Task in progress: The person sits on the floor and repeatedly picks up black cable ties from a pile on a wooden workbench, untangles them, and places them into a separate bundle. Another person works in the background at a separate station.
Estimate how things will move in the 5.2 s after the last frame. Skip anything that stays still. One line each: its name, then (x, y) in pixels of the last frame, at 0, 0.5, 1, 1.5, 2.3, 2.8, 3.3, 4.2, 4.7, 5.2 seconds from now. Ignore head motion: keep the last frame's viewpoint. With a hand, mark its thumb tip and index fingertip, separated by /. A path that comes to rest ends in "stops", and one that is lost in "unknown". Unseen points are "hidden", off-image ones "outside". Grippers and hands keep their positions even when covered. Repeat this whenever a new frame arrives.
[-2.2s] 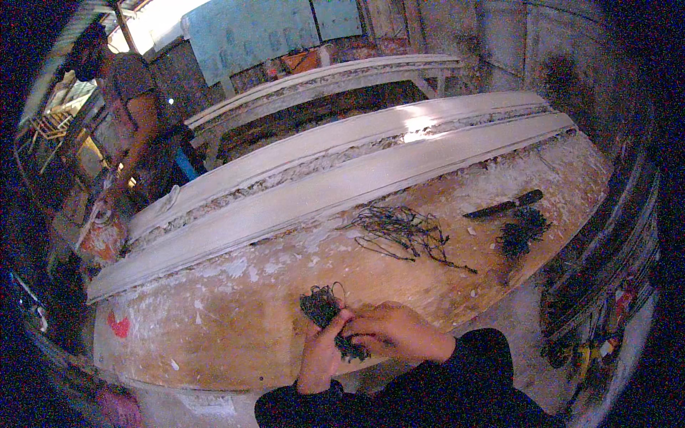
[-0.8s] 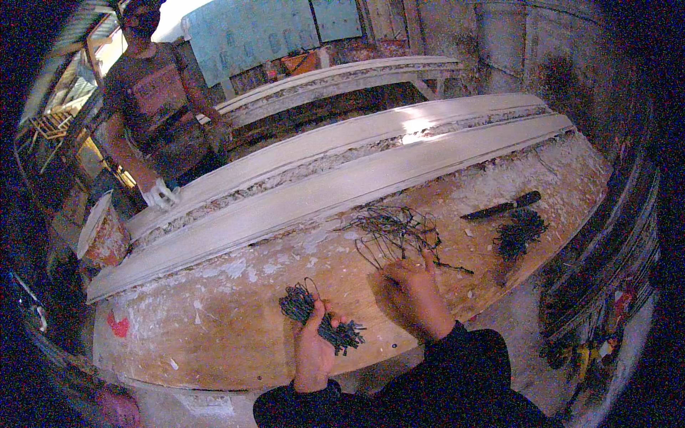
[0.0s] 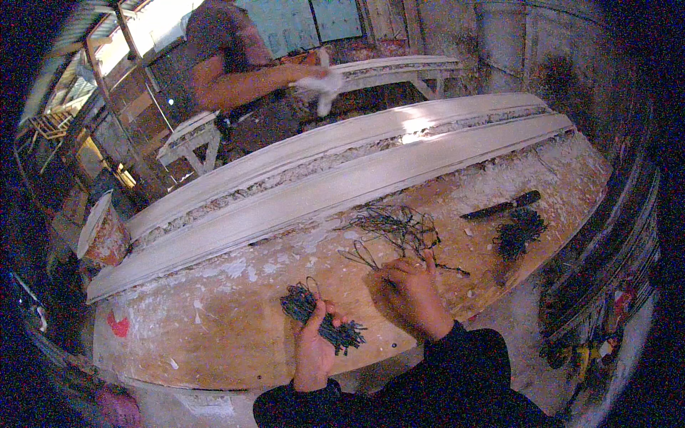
black looped tie: (359, 260) (328, 291) (316, 293) (319, 295) (319, 292) hidden hidden hidden hidden hidden
black looped tie: hidden hidden hidden hidden hidden hidden hidden hidden (361, 261) (353, 287)
right hand: (384, 287)/(379, 278) (368, 317)/(353, 308) (358, 329)/(335, 321) (357, 332)/(342, 323) (357, 339)/(341, 330) (401, 276)/(400, 254) (405, 276)/(402, 264) (406, 274)/(400, 264) (388, 294)/(381, 276) (366, 305)/(359, 287)

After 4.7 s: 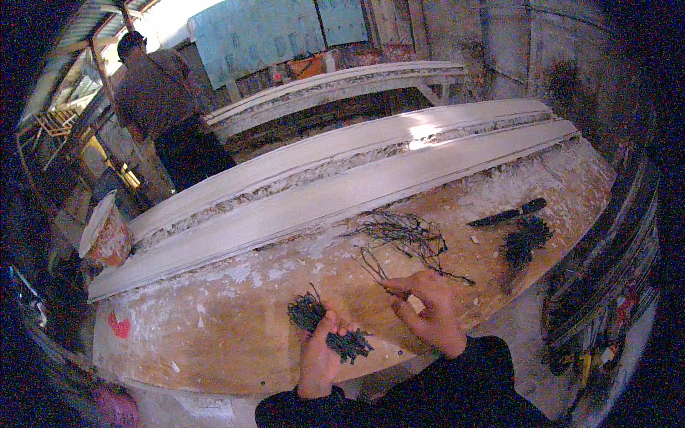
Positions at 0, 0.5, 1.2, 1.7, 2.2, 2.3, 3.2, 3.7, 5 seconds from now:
black looped tie: (368, 269) (360, 294) (328, 297) (311, 295) hidden hidden hidden hidden hidden
left hand: (331, 314)/(330, 308) (327, 312)/(329, 309) (324, 309)/(330, 309) (310, 308)/(321, 308) (307, 310)/(314, 307) (304, 310)/(313, 307) (316, 311)/(315, 306) (322, 313)/(318, 305) (338, 323)/(338, 320)
right hand: (395, 301)/(388, 284) (373, 312)/(366, 295) (363, 323)/(359, 312) (358, 331)/(350, 322) (360, 333)/(348, 324) (360, 334)/(348, 323) (369, 306)/(372, 284) (364, 321)/(355, 298) (403, 303)/(399, 292)

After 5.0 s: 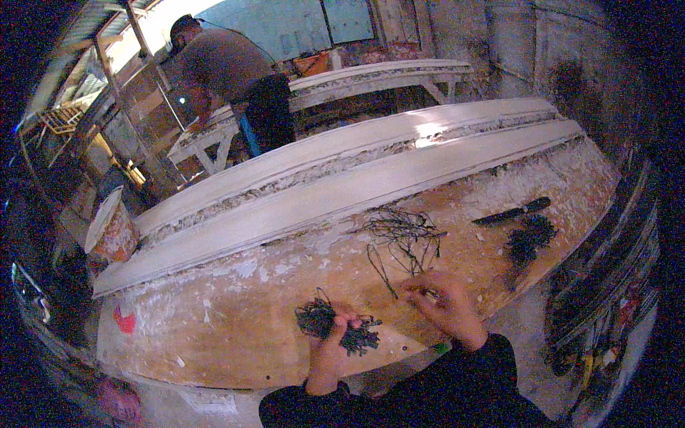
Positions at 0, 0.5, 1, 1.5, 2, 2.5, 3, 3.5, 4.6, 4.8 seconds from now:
black looped tie: (411, 263) (414, 270) (412, 262) (344, 297) (335, 293) (332, 294) hidden hidden hidden hidden
black looped tie: hidden hidden (398, 268) (398, 268) (398, 268) (398, 268) (396, 264) (392, 271) (353, 303) (352, 305)
left hand: (343, 319)/(343, 316) (315, 312)/(327, 312) (315, 310)/(327, 311) (342, 319)/(349, 315) (344, 315)/(345, 308) (343, 314)/(339, 308) (336, 309)/(339, 309) (337, 309)/(339, 308) (339, 308)/(341, 306) (341, 308)/(343, 303)
right hand: (408, 300)/(405, 288) (433, 295)/(426, 283) (433, 280)/(433, 272) (379, 322)/(377, 311) (361, 331)/(355, 322) (367, 333)/(360, 323) (391, 301)/(389, 282) (400, 297)/(392, 281) (382, 325)/(364, 313) (383, 326)/(365, 315)

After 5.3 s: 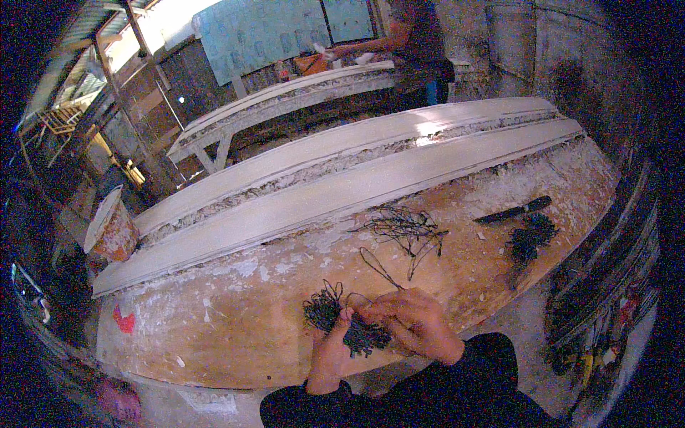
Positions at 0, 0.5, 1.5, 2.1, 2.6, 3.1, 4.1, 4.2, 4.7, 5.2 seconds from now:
left hand: (346, 311)/(350, 307) (346, 312)/(351, 307) (340, 308)/(344, 306) (340, 306)/(347, 305) (356, 313)/(354, 303) (338, 306)/(343, 306) (328, 307)/(333, 294) (328, 308)/(334, 296) (322, 307)/(328, 303) (333, 307)/(346, 310)
right hand: (384, 321)/(367, 311) (376, 325)/(363, 315) (365, 335)/(352, 321) (367, 324)/(357, 301) (365, 325)/(355, 301) (368, 326)/(361, 303) (413, 280)/(409, 267) (413, 279)/(409, 265) (415, 279)/(410, 268) (431, 273)/(430, 267)

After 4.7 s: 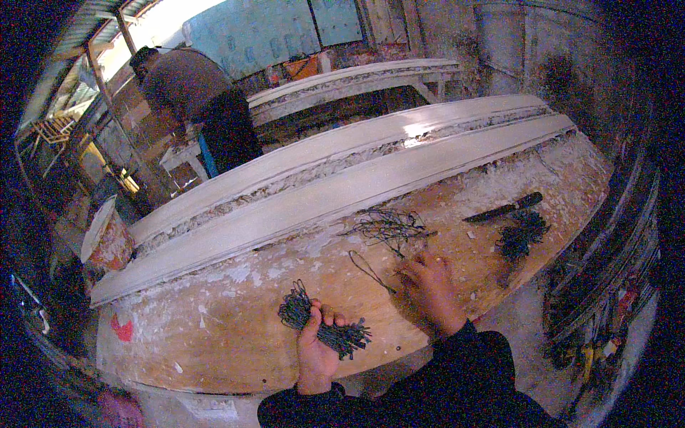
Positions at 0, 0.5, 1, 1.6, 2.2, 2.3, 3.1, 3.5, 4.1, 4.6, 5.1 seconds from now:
black looped tie: (369, 271) (369, 271) (369, 271) (369, 271) (363, 265) (358, 266) (362, 267) (358, 272) (344, 303) stops
black looped tie: (405, 257) (414, 258) (337, 288) (319, 291) hidden hidden hidden hidden hidden hidden hidden
left hand: (313, 311)/(318, 307) (323, 310)/(336, 313) (315, 308)/(329, 311) (310, 308)/(323, 310) (309, 306)/(321, 313) (308, 305)/(319, 316) (315, 308)/(320, 294) (316, 307)/(323, 297) (331, 310)/(331, 305) (337, 313)/(331, 296) (335, 313)/(330, 299)
right hand: (405, 281)/(400, 269) (420, 274)/(418, 268) (364, 334)/(350, 326) (365, 334)/(351, 328) (364, 309)/(361, 286) (364, 308)/(361, 287) (366, 306)/(364, 284) (365, 307)/(364, 285) (369, 309)/(358, 297) (368, 309)/(356, 295) (369, 314)/(359, 302)

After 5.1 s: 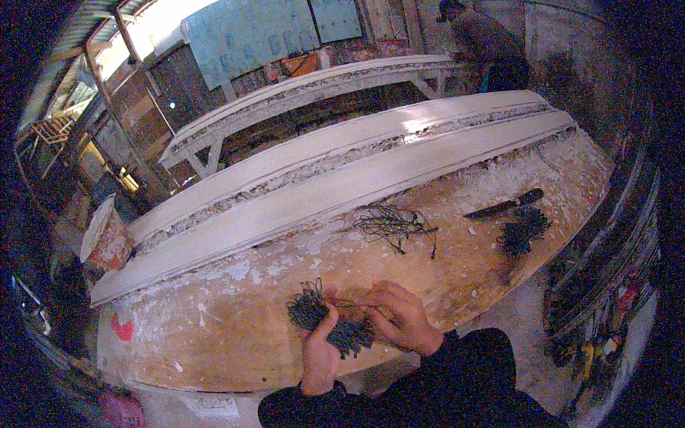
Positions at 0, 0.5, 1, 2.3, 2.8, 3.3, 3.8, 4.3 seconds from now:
right hand: (369, 312)/(358, 301) (362, 315)/(353, 306) (357, 320)/(347, 312) (355, 322)/(349, 315) stops

